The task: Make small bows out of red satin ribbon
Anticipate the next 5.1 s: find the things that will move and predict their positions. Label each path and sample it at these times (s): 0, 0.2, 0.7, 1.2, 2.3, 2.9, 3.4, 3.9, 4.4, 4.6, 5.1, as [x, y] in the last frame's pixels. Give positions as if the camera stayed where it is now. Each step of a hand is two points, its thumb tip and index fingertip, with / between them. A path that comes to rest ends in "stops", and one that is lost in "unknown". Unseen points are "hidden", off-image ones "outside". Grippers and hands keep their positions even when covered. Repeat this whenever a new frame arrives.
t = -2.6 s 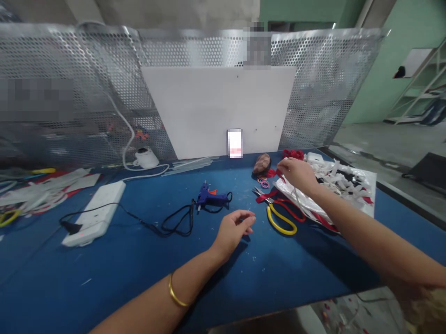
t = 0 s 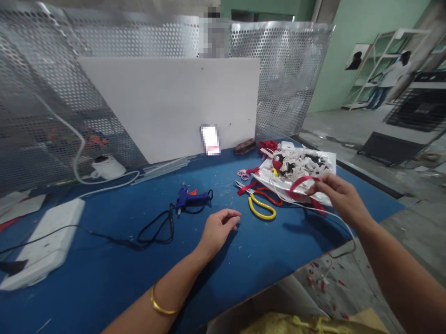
long red satin ribbon strip: [305, 183] [311, 152] [232, 157] [245, 187] [328, 168] [311, 172] [268, 175] [227, 209] [228, 210] [230, 206] [230, 206]
bundle of red satin ribbon: [315, 203] [300, 197] [237, 241] [207, 245] [206, 240] [165, 220] [157, 213] [147, 204] stops
left hand: [240, 218]/[241, 216] [240, 218]/[241, 217] [249, 206]/[253, 211] [226, 216]/[231, 216] [209, 214]/[215, 210] [155, 215]/[167, 206] unknown
right hand: [315, 184]/[313, 188] [321, 155]/[322, 157] [233, 138]/[237, 144] [275, 159]/[277, 158] [350, 143]/[357, 143] [320, 149]/[326, 148] [275, 159]/[277, 161] [231, 211]/[234, 212] [236, 208]/[239, 214] [239, 202]/[242, 209] [240, 202]/[245, 207]

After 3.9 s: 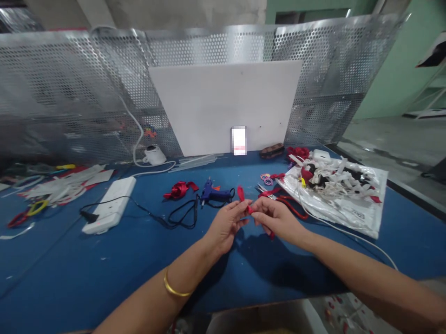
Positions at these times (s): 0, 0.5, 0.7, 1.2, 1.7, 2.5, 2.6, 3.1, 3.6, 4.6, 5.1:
long red satin ribbon strip: [251, 210] [251, 211] [253, 208] [253, 207] [252, 200] [255, 200] [254, 196] [260, 204] [258, 200] [257, 203] [255, 203]
left hand: [251, 203]/[252, 204] [248, 205]/[243, 200] [249, 205]/[245, 202] [245, 202]/[238, 201] [236, 196]/[233, 202] [238, 200]/[231, 201] [236, 197]/[234, 198] [250, 206]/[246, 213] [242, 201]/[237, 208] [244, 201]/[233, 213] [244, 200]/[238, 201]
right hand: [252, 213]/[254, 214] [257, 211]/[258, 217] [261, 206]/[262, 212] [262, 205]/[265, 212] [267, 199]/[271, 206] [270, 195]/[276, 202] [270, 195]/[275, 202] [272, 196]/[274, 203] [275, 192]/[280, 198] [270, 197]/[275, 204] [270, 197]/[274, 203]

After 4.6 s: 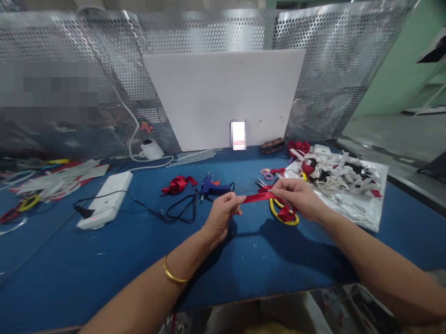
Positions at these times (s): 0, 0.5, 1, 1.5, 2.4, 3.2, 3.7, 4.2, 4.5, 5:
long red satin ribbon strip: [258, 197] [256, 196] [255, 205] [258, 205] [252, 217] [260, 210] [264, 211] [260, 206] [257, 208] [259, 217]
left hand: [244, 195]/[234, 207] [245, 194]/[238, 195] [246, 197]/[245, 185] [250, 199]/[244, 210] [256, 207]/[258, 205] [259, 210]/[257, 214] [260, 210]/[257, 214] [257, 208]/[254, 209] [258, 210]/[257, 211] [260, 212]/[260, 216]
right hand: [272, 191]/[276, 197] [271, 191]/[275, 197] [263, 203]/[267, 207] [267, 202]/[271, 206] [263, 208]/[265, 211] [264, 208]/[267, 212] [264, 205]/[268, 209] [268, 202]/[265, 201] [261, 209]/[258, 210] [263, 211]/[263, 217]

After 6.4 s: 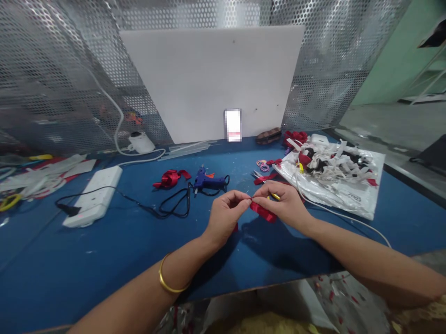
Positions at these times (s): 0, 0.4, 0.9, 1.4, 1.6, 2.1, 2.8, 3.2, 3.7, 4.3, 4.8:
left hand: [253, 201]/[251, 203] [253, 202]/[252, 204] [248, 197]/[246, 200] [253, 204]/[254, 204] [253, 205]/[255, 208] [259, 206]/[254, 209] [256, 207]/[254, 208] [258, 210]/[254, 213] [257, 209]/[254, 213] [258, 209]/[256, 214] [255, 210]/[252, 215]
right hand: [256, 199]/[257, 202] [257, 200]/[256, 204] [262, 204]/[267, 212] [257, 202]/[255, 204] [258, 203]/[255, 207] [258, 203]/[256, 206] [258, 205]/[254, 207] [258, 202]/[258, 208] [256, 206]/[255, 207] [255, 205]/[258, 208] [255, 207]/[254, 210]

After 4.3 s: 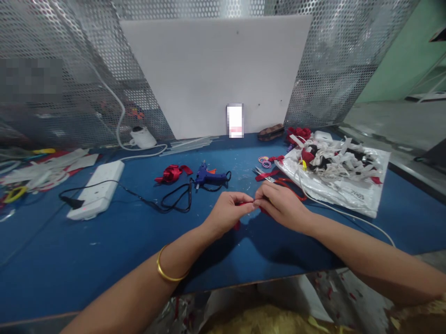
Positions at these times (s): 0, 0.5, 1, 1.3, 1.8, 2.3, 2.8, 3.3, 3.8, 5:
long red satin ribbon strip: [254, 202] [252, 204] [261, 209] [260, 205] [262, 210] [250, 195] [250, 190] [256, 196] [256, 200] [255, 199]
left hand: [259, 205]/[257, 210] [257, 206]/[254, 211] [258, 207]/[254, 209] [258, 203]/[255, 205] [258, 205]/[258, 208] [246, 189]/[242, 192] [245, 188]/[242, 190] [247, 190]/[246, 190] [255, 199]/[257, 200] [251, 193]/[252, 197]
right hand: [257, 201]/[260, 204] [257, 203]/[256, 206] [258, 200]/[258, 204] [259, 199]/[257, 199] [260, 200]/[259, 206] [257, 220]/[257, 225] [251, 216]/[252, 219] [312, 275]/[315, 281] [252, 194]/[251, 197] [251, 194]/[256, 201]

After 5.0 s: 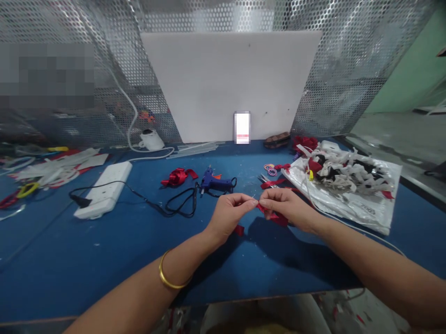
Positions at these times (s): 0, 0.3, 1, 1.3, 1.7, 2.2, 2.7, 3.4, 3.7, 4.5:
long red satin ribbon strip: [262, 209] [257, 197] [257, 193] [256, 199] [260, 200] [257, 206] [260, 206] [255, 205] [251, 215] [245, 222]
left hand: [258, 202]/[259, 206] [252, 194]/[249, 201] [247, 190]/[245, 194] [246, 194]/[250, 184] [259, 201]/[257, 210] [266, 210]/[264, 214] [263, 206]/[260, 214] [261, 204]/[260, 211] [262, 207]/[259, 217] [259, 204]/[259, 211]
right hand: [258, 203]/[262, 210] [266, 196]/[272, 203] [277, 188]/[281, 192] [270, 194]/[273, 197] [269, 195]/[270, 197] [262, 206]/[261, 206] [262, 201]/[263, 201] [260, 201]/[264, 203] [259, 205]/[262, 209] [280, 182]/[281, 184]

